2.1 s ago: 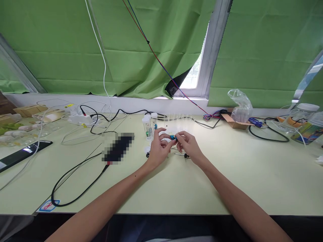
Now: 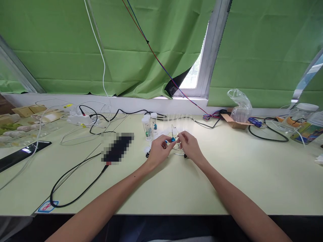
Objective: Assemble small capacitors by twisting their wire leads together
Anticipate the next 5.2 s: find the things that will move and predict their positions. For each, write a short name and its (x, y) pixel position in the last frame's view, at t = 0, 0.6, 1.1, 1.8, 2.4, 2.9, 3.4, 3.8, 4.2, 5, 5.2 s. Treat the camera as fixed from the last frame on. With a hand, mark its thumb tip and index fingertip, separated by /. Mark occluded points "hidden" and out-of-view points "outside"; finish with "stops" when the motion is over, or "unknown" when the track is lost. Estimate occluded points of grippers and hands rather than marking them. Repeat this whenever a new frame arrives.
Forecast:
blue capacitor with wire leads: (173, 140) (175, 145) (176, 145) (175, 146) (177, 147) (177, 147) (180, 140) (178, 140) (175, 140) (170, 139) (169, 139)
left hand: (176, 142)/(174, 142) (177, 148)/(174, 149) (173, 140)/(172, 140) (152, 129)/(147, 125) (156, 130)/(151, 125) (165, 135)/(164, 130) (167, 141)/(170, 135) (170, 143)/(173, 138) (171, 143)/(173, 138) (168, 141)/(170, 135) (168, 141)/(170, 135)
right hand: (179, 134)/(178, 139) (179, 134)/(178, 136) (180, 134)/(179, 137) (180, 135)/(177, 137) (180, 135)/(177, 138) (181, 135)/(178, 138) (190, 129)/(187, 131) (190, 128)/(188, 132) (187, 129)/(186, 132) (183, 129)/(184, 137) (181, 131)/(184, 137)

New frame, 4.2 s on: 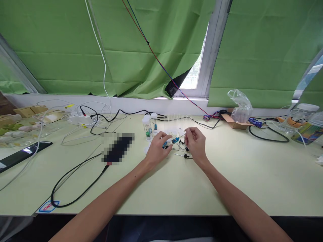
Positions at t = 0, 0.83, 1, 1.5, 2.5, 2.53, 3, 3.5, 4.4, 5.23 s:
blue capacitor with wire leads: (175, 141) (171, 139) (169, 140) (167, 141) (167, 143) (167, 143) (166, 144) (165, 143) stops
right hand: (187, 129)/(186, 133) (183, 130)/(184, 137) (182, 131)/(184, 138) (180, 134)/(183, 140) (178, 137)/(181, 142) (178, 137)/(181, 142) (177, 138)/(180, 143) (177, 134)/(179, 140) (177, 134)/(175, 140) (175, 138)/(174, 145)

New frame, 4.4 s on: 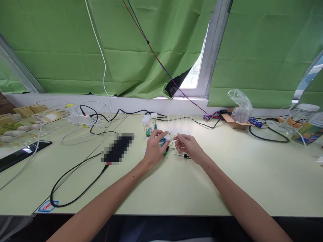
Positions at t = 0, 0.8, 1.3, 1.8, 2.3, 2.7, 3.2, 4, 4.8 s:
blue capacitor with wire leads: (163, 141) (163, 142) (164, 144) (163, 145) hidden hidden hidden (164, 143) (174, 154)
clear plastic tube with white base: (166, 140) (166, 141) (167, 142) (167, 143) (170, 144) (171, 145) (171, 145) (168, 141) (174, 150)
left hand: (168, 140)/(170, 133) (168, 140)/(170, 135) (168, 141)/(172, 137) (168, 141)/(172, 138) (171, 144)/(175, 140) (171, 145)/(176, 141) (171, 145)/(176, 141) (171, 140)/(172, 134) (179, 145)/(175, 140)
right hand: (177, 134)/(174, 140) (175, 138)/(174, 145) (174, 140)/(174, 146) (173, 142)/(174, 146) (172, 143)/(176, 148) (172, 143)/(177, 150) (172, 144)/(179, 150) (176, 134)/(177, 145) (181, 132)/(182, 142)

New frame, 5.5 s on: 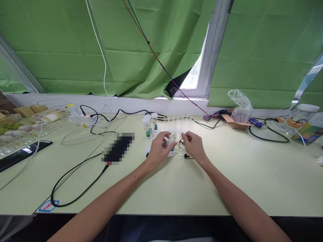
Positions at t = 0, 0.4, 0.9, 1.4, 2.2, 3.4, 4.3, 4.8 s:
left hand: (176, 143)/(172, 136) (174, 143)/(171, 134) (169, 135)/(165, 131) (168, 135)/(166, 133) (168, 135)/(166, 133) (177, 144)/(173, 139) (179, 147)/(176, 140) (179, 147)/(177, 140)
right hand: (182, 133)/(184, 142) (179, 141)/(179, 141) (178, 151)/(177, 151) (179, 150)/(179, 154) (179, 146)/(178, 150) (182, 130)/(185, 136) (181, 132)/(184, 137) (179, 134)/(181, 138)

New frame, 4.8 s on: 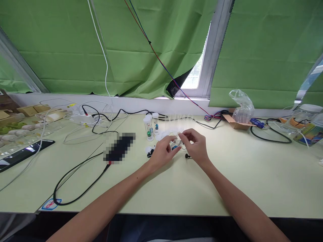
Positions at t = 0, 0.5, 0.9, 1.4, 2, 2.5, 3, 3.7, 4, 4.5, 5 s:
left hand: (180, 147)/(178, 140) (180, 147)/(178, 140) (180, 147)/(179, 140) (180, 148)/(179, 140) (177, 142)/(174, 138) (167, 133)/(166, 132) (162, 142)/(161, 141) (162, 142)/(162, 145) (161, 142)/(163, 145) (165, 137)/(167, 139) (167, 132)/(165, 130)
right hand: (181, 134)/(182, 138) (181, 134)/(181, 136) (179, 136)/(179, 135) (181, 134)/(180, 135) (193, 126)/(189, 131) (193, 127)/(189, 132) (182, 132)/(180, 129) (173, 143)/(175, 132) (172, 145)/(173, 134) (172, 147)/(172, 136) (172, 147)/(172, 139)

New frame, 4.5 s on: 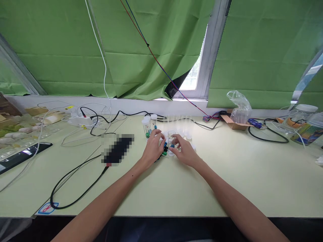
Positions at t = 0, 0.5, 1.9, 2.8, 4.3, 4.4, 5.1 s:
left hand: (164, 139)/(166, 140) (166, 134)/(163, 132) (164, 131)/(159, 135) (166, 133)/(167, 135) (162, 136)/(163, 143) stops
right hand: (171, 148)/(171, 138) (171, 148)/(170, 140) (168, 151)/(167, 144) (169, 149)/(168, 143) (169, 149)/(168, 145) stops

